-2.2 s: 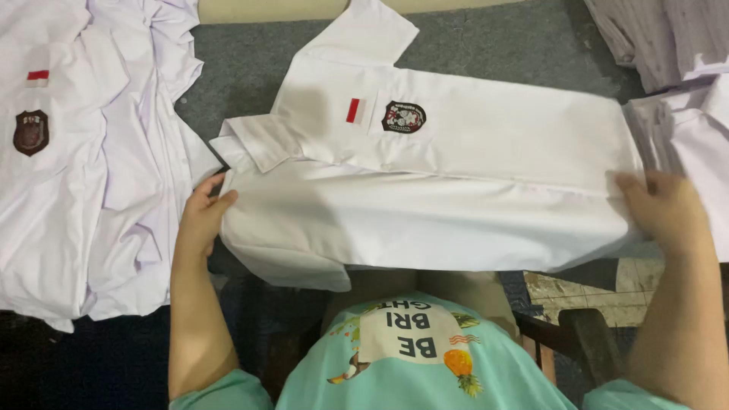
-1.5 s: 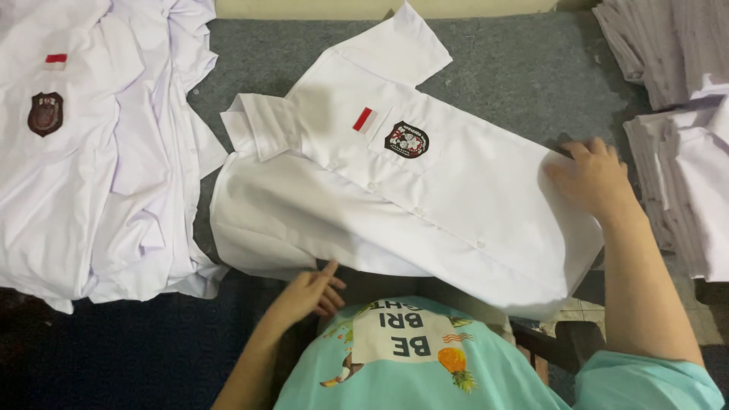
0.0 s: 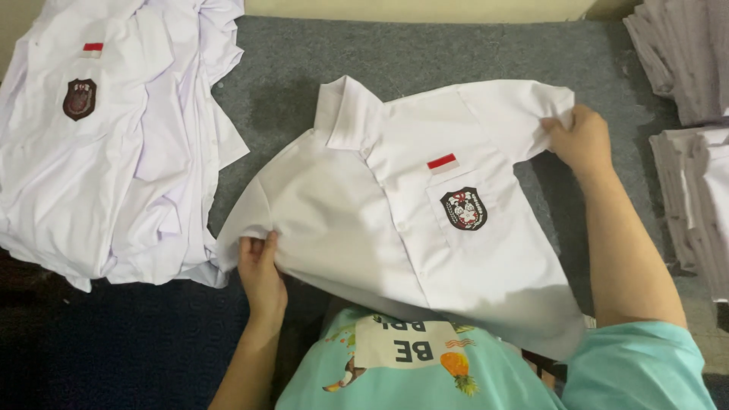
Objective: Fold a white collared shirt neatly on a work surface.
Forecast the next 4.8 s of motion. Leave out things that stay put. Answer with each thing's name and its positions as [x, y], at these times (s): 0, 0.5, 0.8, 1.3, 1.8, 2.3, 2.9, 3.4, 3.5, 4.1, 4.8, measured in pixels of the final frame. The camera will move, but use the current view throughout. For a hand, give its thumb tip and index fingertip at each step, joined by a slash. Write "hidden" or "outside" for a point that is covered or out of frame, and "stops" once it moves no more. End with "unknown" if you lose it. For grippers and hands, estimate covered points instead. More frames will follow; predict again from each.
white collared short-sleeve shirt: [399, 222] [442, 200] [444, 202] [435, 187] [440, 166] [435, 172] [431, 183] stops
left hand: [273, 234]/[260, 221] [312, 182]/[320, 186] [303, 126]/[301, 123] [338, 83]/[329, 72] [338, 139]/[321, 145] [326, 190]/[319, 199] [311, 253]/[318, 248] [274, 152]/[259, 145] [279, 136]/[257, 126] [273, 145]/[253, 135] [256, 152]/[231, 119]
right hand: [548, 121]/[568, 133] [630, 173]/[669, 164] [577, 118]/[598, 100] [551, 87]/[566, 82] [569, 133]/[584, 141] [565, 205]/[573, 215] [564, 266]/[578, 249] [595, 213]/[606, 211] [582, 212]/[587, 208] [593, 206]/[594, 206] [640, 162]/[647, 171]

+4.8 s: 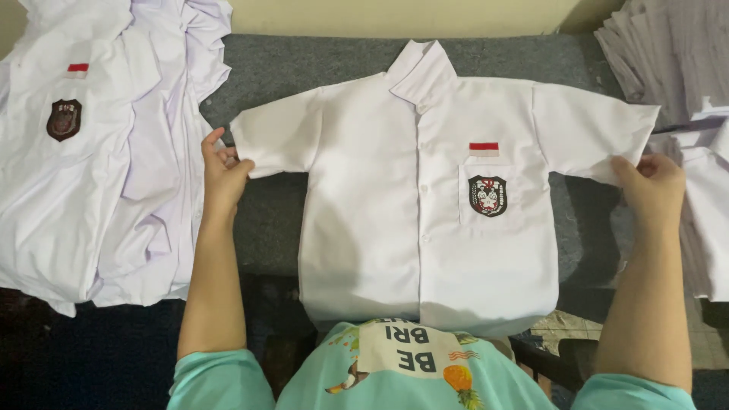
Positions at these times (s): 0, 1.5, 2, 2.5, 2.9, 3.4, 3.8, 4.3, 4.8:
left hand: [247, 164]/[222, 131] [289, 124]/[259, 99] [402, 124]/[385, 94] [339, 103]/[322, 89] [276, 128]/[267, 108] [317, 131]/[297, 108] [283, 136]/[267, 114] [339, 127]/[314, 105] [396, 114]/[378, 77]
right hand: [620, 163]/[627, 171] [577, 128]/[619, 101] [371, 111]/[371, 90] [369, 106]/[373, 88] [368, 107]/[373, 87] [367, 108]/[373, 86] [369, 107]/[372, 85] [369, 108]/[372, 85] [368, 120]/[367, 86]

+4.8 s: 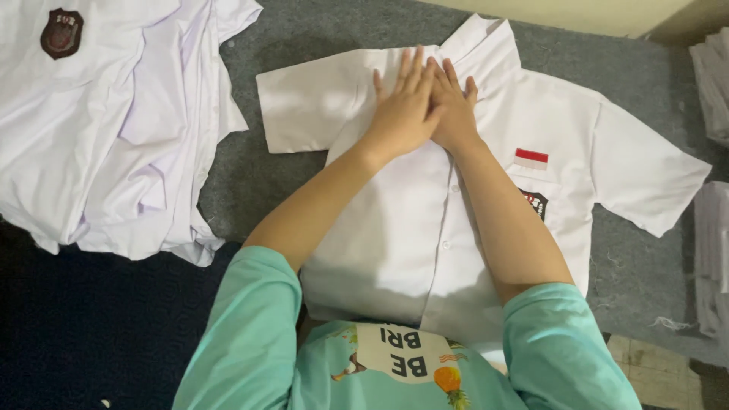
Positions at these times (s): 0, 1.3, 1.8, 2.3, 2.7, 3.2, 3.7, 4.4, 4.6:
left hand: [443, 106]/[432, 58] [493, 89]/[473, 55] [494, 87]/[475, 49] [459, 66]/[455, 36] [458, 63]/[457, 27] [452, 54]/[461, 31] [452, 47]/[462, 34] [458, 41]/[467, 26] [457, 42]/[464, 26]
right hand: [409, 106]/[416, 65] [517, 42]/[518, 43] [528, 47]/[517, 53] [526, 40]/[518, 43] [556, 25]/[548, 31] [469, 57]/[465, 40] [491, 59]/[516, 81] [502, 80]/[508, 65] [501, 78]/[508, 74]

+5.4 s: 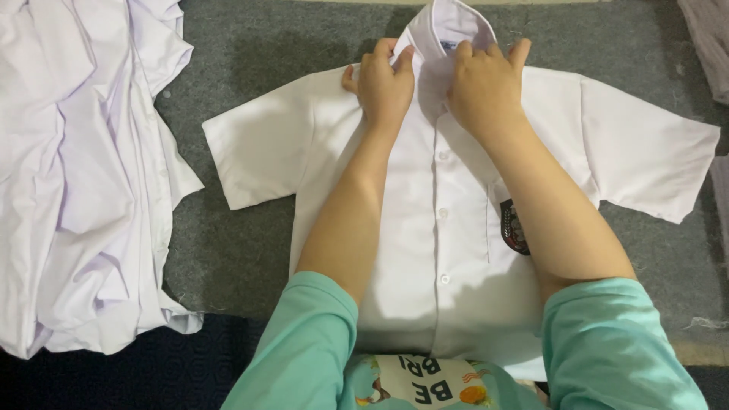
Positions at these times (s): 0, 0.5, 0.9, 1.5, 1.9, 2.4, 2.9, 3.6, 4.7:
left hand: [410, 51]/[403, 52] [406, 55]/[402, 55] [403, 50]/[397, 59] [408, 50]/[404, 31] [429, 34]/[420, 39] [421, 32]/[406, 9] [443, 28]/[463, 41] [426, 36]/[457, 46] [445, 65]/[454, 67]
right hand: [463, 88]/[468, 68] [446, 92]/[450, 80] [449, 96]/[436, 88] [430, 70]/[439, 78] [476, 38]/[472, 44] [468, 49]/[498, 61] [485, 80]/[498, 82] [459, 50]/[482, 25] [456, 65]/[460, 44]

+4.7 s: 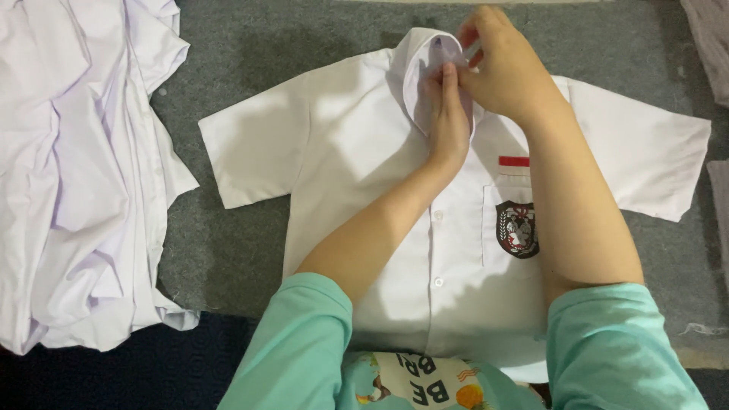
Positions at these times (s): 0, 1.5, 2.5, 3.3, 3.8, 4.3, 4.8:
left hand: [446, 67]/[455, 68] [426, 64]/[444, 63] [420, 45]/[420, 57] [402, 63]/[401, 85] [396, 54]/[384, 65] [399, 30]/[419, 38] [425, 39]/[410, 29]
right hand: [457, 68]/[461, 46] [443, 56]/[445, 67] [447, 45]/[463, 67] [417, 107]/[450, 86] [420, 105]/[419, 112] [407, 93]/[441, 96] [406, 101]/[435, 101]

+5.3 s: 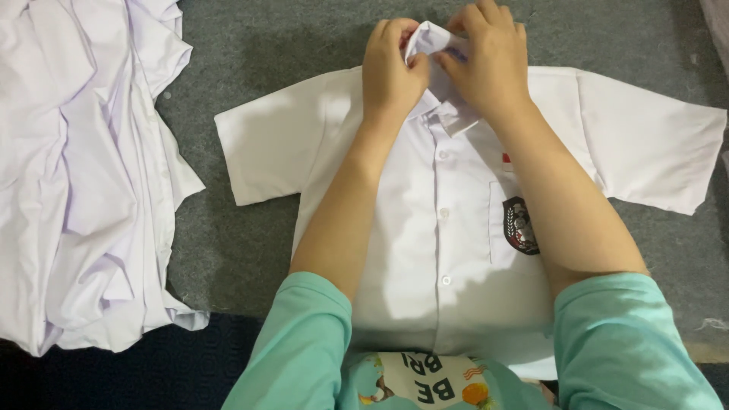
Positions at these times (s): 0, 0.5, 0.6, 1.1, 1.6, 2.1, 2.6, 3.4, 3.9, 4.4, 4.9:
left hand: [409, 60]/[418, 31] [414, 55]/[419, 48] [415, 57]/[421, 49] [400, 44]/[414, 40] [408, 26]/[407, 33] [413, 53]/[388, 68] [405, 44]/[404, 65] [468, 65]/[457, 95] [480, 73]/[463, 64] [511, 89]/[477, 81] [446, 35]/[457, 50]
right hand: [440, 57]/[454, 35] [460, 47]/[466, 53] [459, 46]/[463, 53] [445, 49]/[449, 40] [417, 92]/[433, 104] [426, 95]/[432, 101] [425, 103]/[430, 106] [504, 58]/[506, 85] [491, 33]/[492, 38] [485, 11]/[488, 42] [476, 49]/[504, 70]

